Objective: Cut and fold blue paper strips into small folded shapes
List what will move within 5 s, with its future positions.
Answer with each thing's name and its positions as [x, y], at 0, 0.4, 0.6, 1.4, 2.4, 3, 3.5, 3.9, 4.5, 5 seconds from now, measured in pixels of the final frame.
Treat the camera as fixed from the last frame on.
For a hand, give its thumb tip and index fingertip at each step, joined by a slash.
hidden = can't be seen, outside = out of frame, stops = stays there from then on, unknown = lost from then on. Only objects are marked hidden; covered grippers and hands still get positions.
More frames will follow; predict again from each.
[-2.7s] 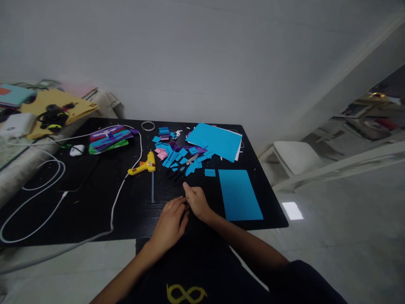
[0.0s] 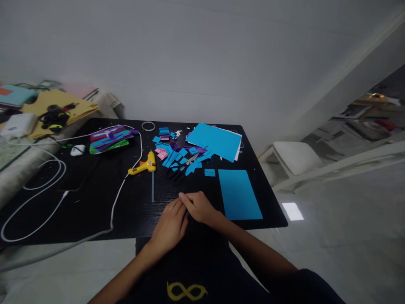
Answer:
small folded blue paper piece: hidden hidden hidden [193, 199] [192, 199] [189, 179] stops
left hand: [186, 214]/[192, 203] [186, 214]/[192, 202] [186, 214]/[192, 202] [193, 219]/[196, 204] [185, 212]/[188, 196] [188, 179]/[184, 185] [187, 176]/[185, 179] stops
right hand: [180, 194]/[187, 210] [180, 194]/[188, 209] [181, 194]/[190, 208] [160, 255]/[154, 233] [194, 202]/[193, 195] [188, 180]/[191, 176] [190, 177]/[192, 172] [189, 179]/[190, 176] stops

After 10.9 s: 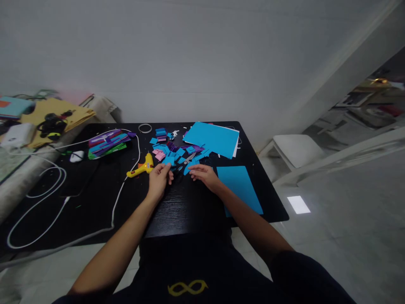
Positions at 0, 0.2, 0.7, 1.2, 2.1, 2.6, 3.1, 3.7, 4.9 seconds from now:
small folded blue paper piece: [187, 171] [187, 171] [187, 170] [187, 170] [187, 170] [187, 186] [187, 184] [189, 178] [188, 173]
left hand: [172, 163]/[170, 171] [168, 162]/[167, 166] [165, 162]/[167, 165] [165, 162]/[168, 165] [182, 173]/[176, 180] [183, 176]/[178, 184] [177, 170]/[172, 179] [183, 176]/[179, 173] [187, 174]/[182, 176]
right hand: [190, 172]/[189, 169] [190, 172]/[188, 169] [191, 172]/[188, 169] [191, 171]/[189, 170] [190, 174]/[188, 170] [191, 185]/[184, 183] [186, 184]/[185, 183] [186, 178]/[189, 176] [189, 175]/[190, 171]

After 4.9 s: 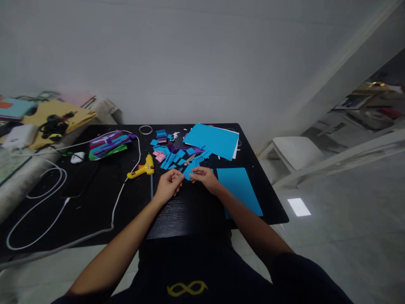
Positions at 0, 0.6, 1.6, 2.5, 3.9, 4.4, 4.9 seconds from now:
left hand: [187, 175]/[182, 177] [167, 163]/[164, 168] [183, 175]/[175, 171] [183, 175]/[176, 174] [208, 204]/[211, 202] [214, 207]/[221, 213] [222, 225]/[218, 230]

